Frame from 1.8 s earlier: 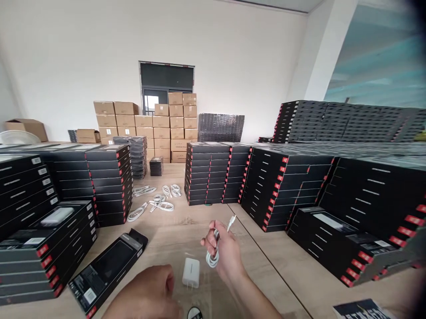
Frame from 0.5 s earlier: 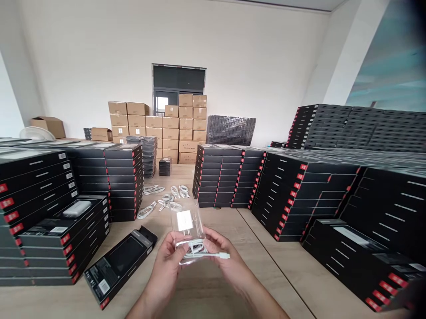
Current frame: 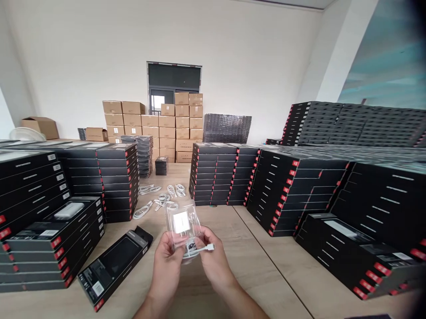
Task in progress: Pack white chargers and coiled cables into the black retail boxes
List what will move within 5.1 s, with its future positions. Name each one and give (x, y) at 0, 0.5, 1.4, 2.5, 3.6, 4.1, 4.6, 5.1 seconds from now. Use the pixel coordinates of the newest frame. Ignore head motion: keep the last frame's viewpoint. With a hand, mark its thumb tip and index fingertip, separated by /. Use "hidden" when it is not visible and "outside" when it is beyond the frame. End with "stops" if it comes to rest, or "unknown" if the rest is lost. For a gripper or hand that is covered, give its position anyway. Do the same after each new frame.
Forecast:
clear tray with white charger: (184, 232) (180, 233) (172, 240) (183, 250) (173, 250) (173, 250) (168, 250) (175, 266)
coiled white cable: (191, 250) (188, 248) (180, 255) (186, 267) (175, 267) (177, 268) (171, 266) (173, 288)
left hand: (187, 241)/(183, 236) (186, 243)/(183, 235) (176, 237)/(175, 221) (191, 249)/(191, 233) (177, 248)/(176, 233) (173, 250)/(171, 233) (168, 253)/(169, 232) (170, 254)/(174, 227)
right hand: (192, 236)/(191, 229) (192, 246)/(187, 230) (197, 232)/(193, 230) (192, 237)/(189, 225) (187, 252)/(181, 229) (189, 247)/(178, 229) (183, 250)/(173, 229) (196, 233)/(192, 225)

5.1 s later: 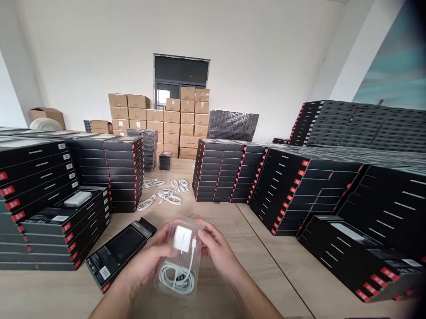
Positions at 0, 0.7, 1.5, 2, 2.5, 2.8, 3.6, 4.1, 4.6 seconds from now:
black retail box: (120, 252) (154, 251) (166, 244) (192, 246) (188, 251) (188, 255) (194, 236) (83, 188) (78, 191)
clear tray with white charger: (179, 257) (189, 219) (195, 230) (196, 231) (187, 253) (187, 258) (195, 235) hidden hidden
coiled white cable: (177, 277) (177, 223) (184, 235) (193, 248) (199, 253) (198, 258) hidden hidden hidden
left hand: (174, 246)/(179, 221) (172, 255)/(174, 220) (180, 262)/(182, 214) (194, 250)/(176, 210) (176, 231)/(178, 228) (176, 234)/(179, 228) (193, 257)/(189, 212) (95, 196)/(101, 182) (56, 224)/(89, 209)
right hand: (200, 228)/(196, 220) (213, 220)/(215, 208) (203, 236)/(201, 226) (219, 217)/(210, 217) (206, 233)/(208, 233) (206, 237)/(205, 232) (210, 222)/(206, 214) (196, 234)/(190, 234) (197, 237)/(190, 237)

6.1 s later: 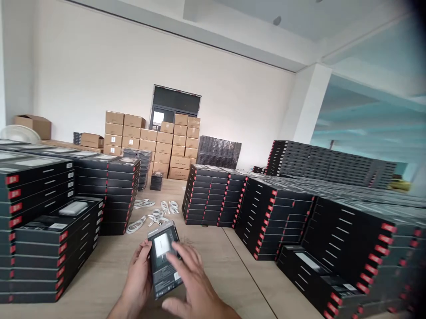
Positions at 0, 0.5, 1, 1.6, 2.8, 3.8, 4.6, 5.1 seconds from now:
black retail box: (165, 260) (162, 250) (163, 263) (165, 270) (107, 283) stops
clear tray with white charger: (163, 250) hidden hidden hidden (172, 284) (175, 299) stops
coiled white cable: hidden hidden hidden hidden hidden (160, 247) (179, 260) (169, 257)
left hand: (155, 242)/(155, 242) (164, 242)/(149, 223) (162, 281)/(183, 245) (164, 289)/(185, 250) (164, 277)/(170, 249) (161, 239)/(166, 246) (183, 261)/(184, 262) (176, 248)/(175, 258)
right hand: (165, 298)/(170, 251) (167, 278)/(166, 247) (179, 274)/(174, 247) (190, 270)/(184, 246) (187, 254)/(187, 258) (167, 259)/(168, 257) (192, 237)/(189, 242) (186, 252)/(187, 268)

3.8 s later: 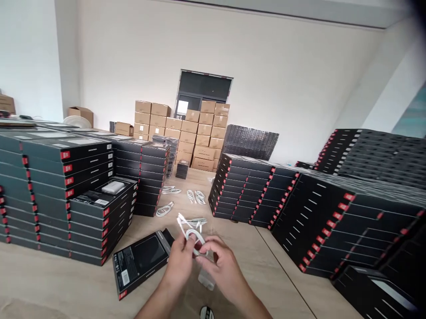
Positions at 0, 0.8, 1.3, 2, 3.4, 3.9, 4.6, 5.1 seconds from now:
coiled white cable: (192, 237) (215, 257) (203, 251) (209, 260) (208, 251) (209, 250) (235, 264) (246, 264)
left hand: (194, 230)/(199, 237) (221, 260)/(220, 260) (213, 244)/(209, 253) (216, 252)/(212, 259) (210, 259)/(205, 261) (214, 261)/(211, 263) (218, 261)/(215, 266) (194, 284)/(195, 283)
right hand: (200, 251)/(202, 249) (231, 235)/(225, 239) (221, 249)/(223, 266) (218, 251)/(210, 248) (225, 245)/(221, 252) (218, 242)/(215, 258) (243, 233)/(232, 236) (248, 235)/(247, 239)

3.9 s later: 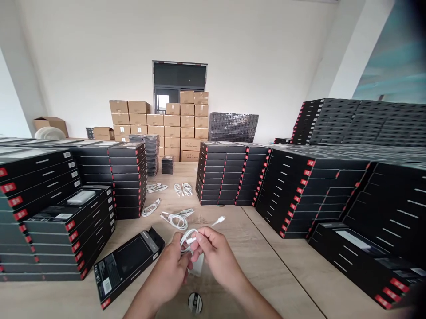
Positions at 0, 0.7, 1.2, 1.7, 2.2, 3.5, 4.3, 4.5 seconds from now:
clear tray with white charger: (196, 279) (196, 279) (199, 272) (193, 231) (183, 225) (176, 235) (190, 246) (190, 247)
coiled white cable: (189, 240) (213, 247) (227, 244) (207, 242) (191, 239) (183, 252) (194, 268) (194, 270)
left hand: (195, 249)/(194, 251) (197, 249)/(197, 254) (181, 274)/(182, 273) (196, 245)/(187, 226) (186, 235)/(180, 225) (181, 239)/(173, 213) (197, 249)/(193, 229) (196, 252)/(192, 227)
right hand: (195, 230)/(194, 246) (218, 217)/(210, 222) (227, 217)/(227, 221) (215, 224)/(205, 214) (205, 225)/(199, 214) (206, 223)/(204, 225) (202, 238)/(193, 231) (200, 239)/(191, 241)

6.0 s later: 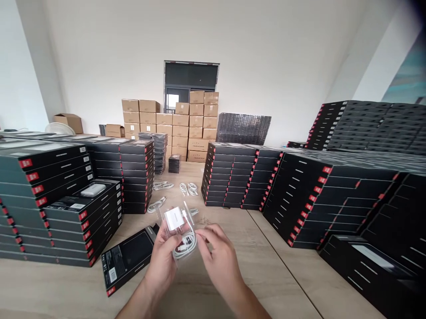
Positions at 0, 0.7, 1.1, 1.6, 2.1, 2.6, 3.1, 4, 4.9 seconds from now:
black retail box: (130, 258) (130, 258) (130, 258) (130, 258) (134, 254) (163, 251) (171, 245) (202, 252) (202, 258)
clear tray with white charger: (178, 229) (181, 237) (180, 235) (190, 248) (205, 248) (200, 220) (195, 229) (197, 255) (197, 259)
coiled white cable: (184, 245) (188, 256) (183, 255) (191, 268) (201, 263) (187, 226) (185, 237) (207, 260) (209, 260)
left hand: (183, 234)/(178, 217) (190, 239)/(185, 225) (183, 244)/(185, 225) (189, 256)/(198, 239) (157, 253)/(157, 235) (179, 258)/(179, 222) (181, 256)/(183, 215) (193, 244)/(182, 216) (184, 237)/(192, 235)
right hand: (199, 235)/(194, 237) (198, 232)/(195, 227) (197, 235)/(195, 217) (210, 226)/(204, 213) (218, 227)/(217, 221) (220, 223)/(223, 210) (224, 221)/(212, 212) (222, 222)/(219, 217) (211, 237)/(206, 239)

